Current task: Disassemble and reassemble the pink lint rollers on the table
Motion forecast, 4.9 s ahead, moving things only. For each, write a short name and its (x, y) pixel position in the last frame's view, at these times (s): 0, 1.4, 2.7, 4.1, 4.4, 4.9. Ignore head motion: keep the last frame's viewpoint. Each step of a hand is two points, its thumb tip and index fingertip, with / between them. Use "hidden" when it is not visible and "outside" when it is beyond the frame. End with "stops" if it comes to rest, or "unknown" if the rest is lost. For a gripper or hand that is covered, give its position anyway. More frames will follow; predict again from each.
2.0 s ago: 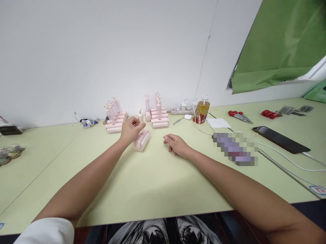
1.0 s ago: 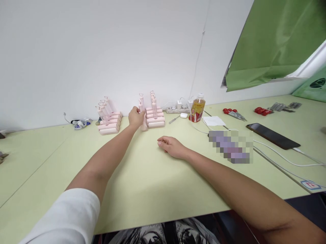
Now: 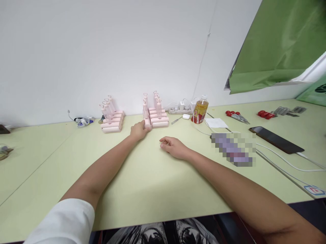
pink lint roller frame: (112, 129) (118, 131) (142, 140) (157, 152) (159, 157) (160, 161)
white adhesive roll: hidden hidden (149, 140) (158, 143) (159, 149) (160, 152)
clear pink handle tube: (108, 115) hidden (128, 137) (148, 166) (151, 174) (158, 180)
pink heart-loop handle cap: hidden hidden (116, 135) (138, 181) (145, 193) (156, 201)
left hand: (149, 129)/(146, 124) (119, 125)/(116, 129) (139, 134)/(142, 139) (148, 140)/(150, 139) (153, 146)/(149, 144) (154, 151)/(148, 149)
right hand: (160, 146)/(159, 143) (160, 147)/(159, 143) (166, 137)/(168, 126) (160, 143)/(160, 147) (157, 150)/(158, 153) (157, 154)/(153, 152)

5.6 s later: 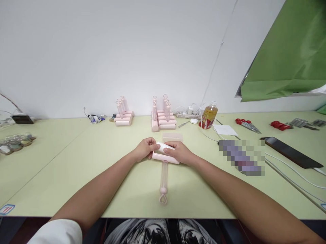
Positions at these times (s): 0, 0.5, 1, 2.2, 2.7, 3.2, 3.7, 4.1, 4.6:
white adhesive roll: (165, 148) (167, 146) (164, 143) (167, 143) (172, 134) (192, 131) (189, 133) stops
round pink end cap: hidden hidden (175, 144) (178, 144) (174, 151) stops
round pink end cap: hidden hidden (153, 142) (155, 142) (156, 142) (162, 150) (164, 152) hidden hidden
clear pink handle tube: (165, 176) (166, 180) (166, 175) (169, 182) (169, 182) (169, 182) (169, 182) (169, 182) (173, 178)
pink heart-loop handle cap: (164, 196) (166, 201) (164, 195) (169, 205) (169, 205) (169, 205) (169, 205) (170, 206) (175, 199)
left hand: (161, 145)/(155, 146) (162, 148)/(158, 143) (159, 142)/(154, 141) (157, 140)/(152, 144) (156, 143)/(156, 143) (158, 152)/(163, 150) stops
right hand: (163, 150)/(160, 147) (167, 151)/(164, 140) (173, 144)/(170, 139) (174, 146)/(168, 143) (179, 135)/(177, 137) (197, 123)/(197, 125) (194, 125)/(192, 125) (163, 158)/(161, 155) (165, 152)/(169, 156)

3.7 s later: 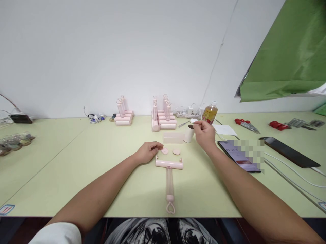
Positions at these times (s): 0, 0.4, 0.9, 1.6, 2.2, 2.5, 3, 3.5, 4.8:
pink lint roller frame: (169, 164) (168, 164) (170, 161) (172, 161) (170, 162) (170, 162) (169, 161) (169, 161) (164, 144)
translucent roller cover: (173, 138) (173, 138) (173, 138) (169, 136) (169, 138) (169, 137) stops
clear pink handle tube: (170, 182) (169, 182) (173, 177) (173, 177) (169, 179) (168, 177) (168, 177) (167, 176) (170, 152)
pink heart-loop handle cap: (171, 205) (171, 205) (175, 198) (176, 198) (170, 200) (168, 198) (167, 196) (166, 196) (187, 164)
left hand: (159, 151)/(164, 148) (159, 150)/(163, 149) (159, 150)/(163, 148) (173, 162)/(170, 157) (169, 158)/(167, 151) (169, 156)/(165, 152) (168, 155)/(164, 153) (168, 155)/(163, 153) (164, 147)/(161, 147)
right hand: (194, 125)/(192, 125) (163, 157)/(162, 154) (166, 152)/(169, 155) (176, 143)/(168, 138) (178, 142)/(172, 140) (175, 148)/(168, 146) (177, 143)/(171, 139) (177, 148)/(170, 147) (169, 158)/(169, 157)

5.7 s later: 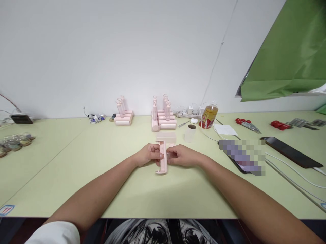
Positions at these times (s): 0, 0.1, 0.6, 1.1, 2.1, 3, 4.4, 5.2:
pink lint roller frame: (162, 157) (162, 157) (164, 158) (164, 156) (162, 156) (154, 137) (166, 143) (166, 144)
clear pink handle tube: (171, 155) (171, 155) (172, 156) (172, 154) (172, 154) (166, 159) (163, 161) (163, 142)
left hand: (165, 157)/(165, 155) (165, 157)/(165, 155) (167, 158)/(166, 156) (168, 154)/(170, 151) (170, 154)/(169, 148) (154, 142)/(150, 140) (154, 146)/(156, 142) (160, 144)/(157, 135)
right hand: (169, 162)/(167, 161) (169, 162)/(168, 160) (168, 164)/(167, 161) (168, 162)/(168, 160) (170, 158)/(175, 160) (165, 160)/(159, 152) (160, 167)/(158, 154) (166, 145)/(170, 150)

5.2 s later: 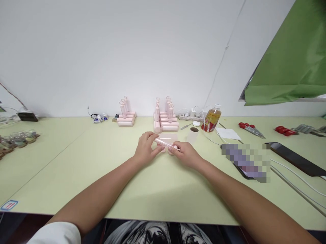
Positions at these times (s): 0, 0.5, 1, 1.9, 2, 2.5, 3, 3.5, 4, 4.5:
clear pink handle tube: (166, 144) (168, 156) (168, 155) (159, 146) (164, 141) (186, 133) (183, 141) (183, 139) stops
pink lint roller with heart-loop handle: (125, 123) (125, 123) (125, 123) (125, 123) (125, 123) (125, 123) (125, 123) (125, 123) (126, 121) (141, 122)
left hand: (162, 146)/(159, 137) (172, 160)/(166, 157) (174, 160)/(164, 159) (161, 148)/(157, 145) (161, 149)/(157, 147) (165, 151)/(164, 143) (164, 154)/(162, 141) (146, 131)/(141, 122) (134, 120)/(127, 115) (142, 126)/(140, 117)
right hand: (169, 147)/(172, 153) (166, 150)/(172, 163) (170, 149)/(172, 162) (181, 143)/(184, 145) (182, 138)/(183, 141) (183, 135)/(184, 135) (182, 136)/(183, 139) (184, 134)/(186, 128) (177, 142)/(175, 137) (168, 148)/(168, 136)

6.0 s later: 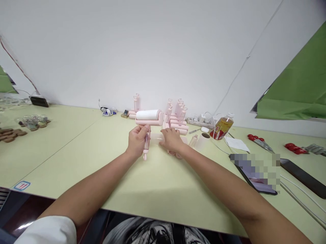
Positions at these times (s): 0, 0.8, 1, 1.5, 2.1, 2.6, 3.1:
pink lint roller with heart-loop handle: (149, 124) (172, 155) (171, 159) (170, 174) stops
white adhesive roll: (148, 115) (168, 147) (167, 151) (168, 164) (168, 161) (163, 152) (161, 147)
left hand: (148, 124)/(149, 131) (171, 149)/(172, 142) (171, 158)/(172, 147) (175, 169)/(177, 162) (176, 164)/(179, 162) (167, 155)/(164, 141) (162, 142)/(155, 136)
right hand: (161, 141)/(162, 134) (173, 158)/(175, 163) (172, 160)/(171, 163) (177, 164)/(176, 157) (181, 163)/(181, 155) (177, 161)/(175, 160) (172, 160)/(168, 147)

